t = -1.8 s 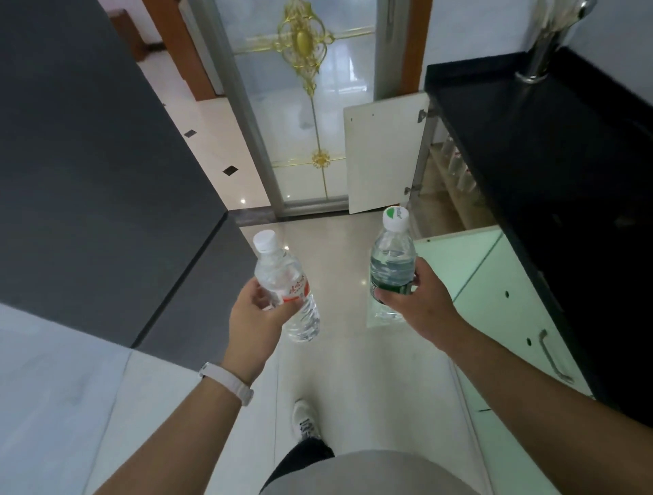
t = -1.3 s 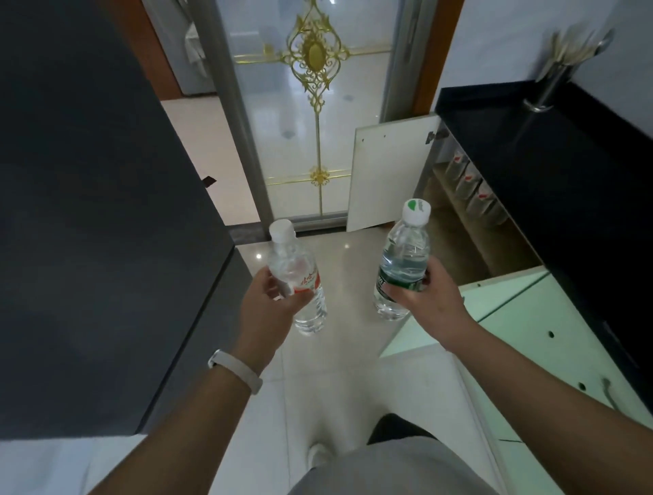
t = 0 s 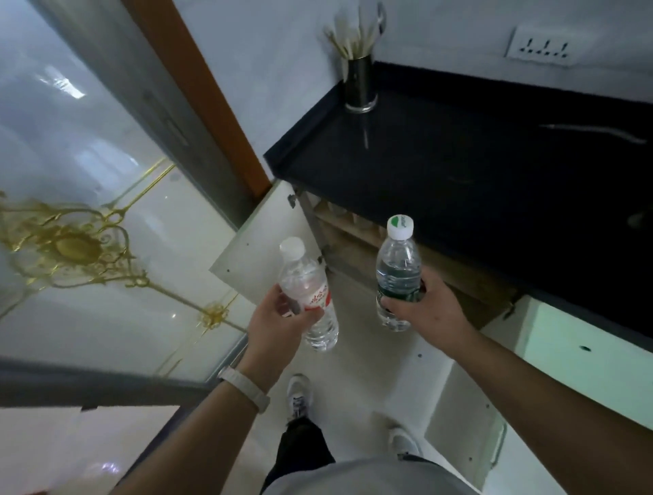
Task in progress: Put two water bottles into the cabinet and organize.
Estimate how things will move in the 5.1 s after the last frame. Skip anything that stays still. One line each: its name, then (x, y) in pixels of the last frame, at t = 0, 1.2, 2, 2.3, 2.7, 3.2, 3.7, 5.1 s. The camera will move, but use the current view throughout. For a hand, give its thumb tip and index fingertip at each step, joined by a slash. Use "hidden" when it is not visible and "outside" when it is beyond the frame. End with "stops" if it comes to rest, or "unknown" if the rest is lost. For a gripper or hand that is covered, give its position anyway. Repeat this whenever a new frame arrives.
clear water bottle with red and white label: (308, 295) (310, 241) (368, 277) (379, 270) (400, 252) (428, 239) (435, 234) (486, 236)
white-capped water bottle with dark green label: (398, 274) (372, 266) (410, 295) (419, 286) (444, 269) (472, 253) (480, 247) (530, 251)
left hand: (319, 312)/(303, 287) (313, 257)/(316, 241) (370, 288)/(371, 272) (380, 281)/(381, 264) (398, 263)/(397, 242) (427, 250)/(426, 231) (432, 244)/(435, 227) (475, 259)/(479, 239)
right hand: (382, 304)/(397, 274) (349, 271)/(371, 264) (393, 301)/(408, 292) (400, 293)/(415, 284) (418, 278)/(433, 270) (446, 259)/(465, 254) (457, 257)/(477, 255) (488, 262)/(523, 262)

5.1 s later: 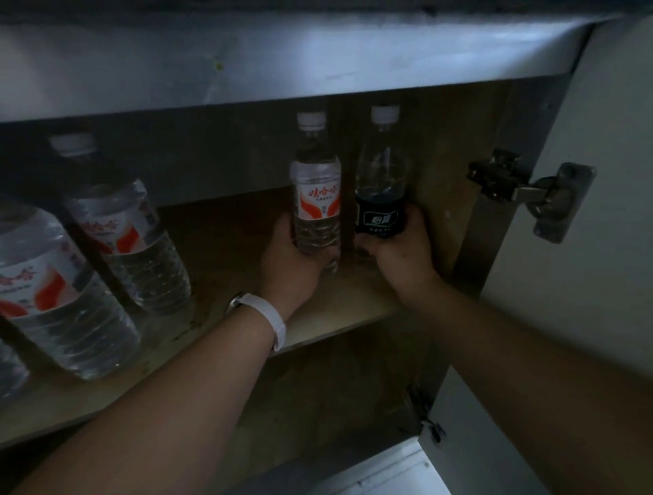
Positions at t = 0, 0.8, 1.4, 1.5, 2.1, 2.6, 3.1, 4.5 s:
clear water bottle with red and white label: (49, 286) (49, 286) (49, 286) (29, 274) (31, 272) (113, 233) (172, 213) (179, 215)
clear water bottle with red and white label: (122, 227) (122, 227) (122, 227) (116, 228) (128, 224) (217, 219) (250, 202) (242, 208)
clear water bottle with red and white label: (8, 367) (8, 367) (8, 367) (8, 367) (8, 367) (8, 367) (8, 367) outside
left hand: (337, 246)/(310, 210) (298, 293)/(270, 235) (113, 356)/(56, 312) (104, 337)/(17, 305) (91, 312)/(12, 282) (159, 266)/(96, 238) (214, 247)/(155, 221) outside
right hand: (356, 238)/(394, 199) (340, 248)/(368, 204) (132, 304)/(153, 237) (112, 298)/(144, 235) (101, 277)/(153, 233) (208, 277)/(237, 214) (243, 258)/(252, 220) (53, 337)/(90, 255)

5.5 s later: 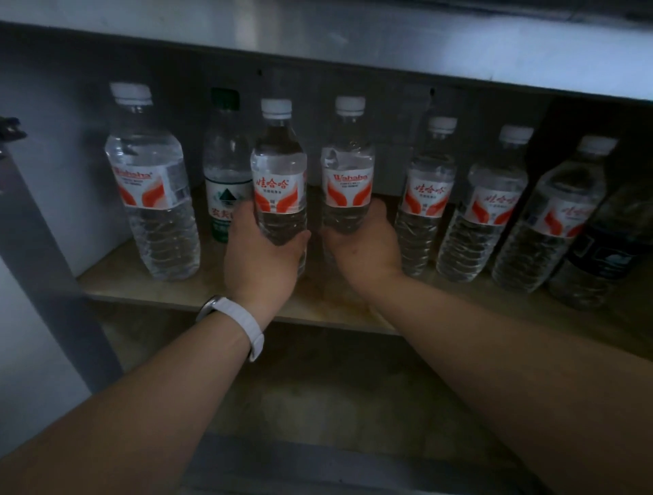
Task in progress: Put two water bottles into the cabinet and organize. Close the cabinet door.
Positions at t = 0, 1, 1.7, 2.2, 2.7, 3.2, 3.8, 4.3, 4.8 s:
clear water bottle with red and white label: (279, 189) (300, 180) (288, 182) (288, 182) (288, 182) (288, 182) (288, 182) hidden hidden
clear water bottle with red and white label: (348, 184) (365, 187) (351, 191) (351, 191) (351, 191) (351, 191) (351, 191) hidden hidden
clear water bottle with red and white label: (151, 186) (151, 186) (143, 180) (149, 169) (158, 161) (163, 169) (163, 169) hidden hidden
green-capped water bottle: (228, 171) (228, 171) (211, 174) (222, 175) (228, 170) (227, 178) (227, 178) hidden hidden
left hand: (306, 227)/(271, 198) (323, 218)/(299, 194) (195, 235)/(123, 199) (186, 213)/(148, 195) (196, 205)/(158, 180) (210, 279)/(201, 235) (264, 408)/(269, 342) unknown
right hand: (324, 227)/(354, 205) (335, 234)/(365, 214) (204, 248)/(240, 202) (214, 235)/(248, 207) (216, 231)/(250, 207) (215, 266)/(228, 235) (328, 391)/(334, 356) unknown

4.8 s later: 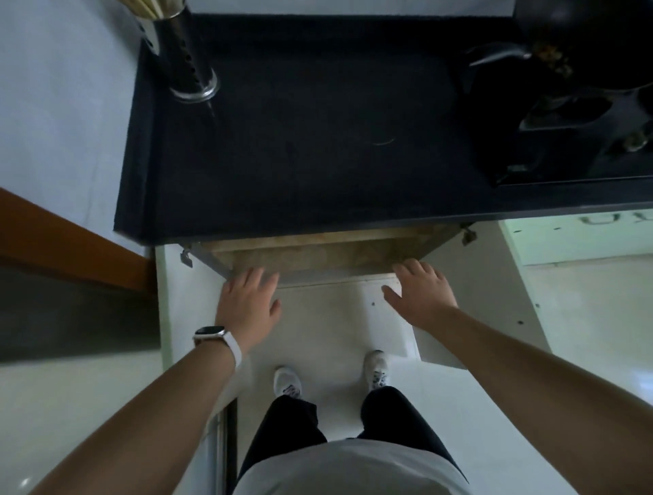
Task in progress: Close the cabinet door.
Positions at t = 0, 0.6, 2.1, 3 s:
pale green left cabinet door: (192, 311) (207, 327) (262, 288) (265, 265)
pale green right cabinet door: (482, 296) (486, 308) (424, 251) (415, 220)
left hand: (274, 304)/(271, 279) (212, 373)/(193, 353) (311, 321)/(298, 276) (306, 263)/(321, 225)
right hand: (384, 286)/(395, 268) (495, 307)/(507, 289) (401, 277)/(402, 235) (384, 233)/(383, 198)

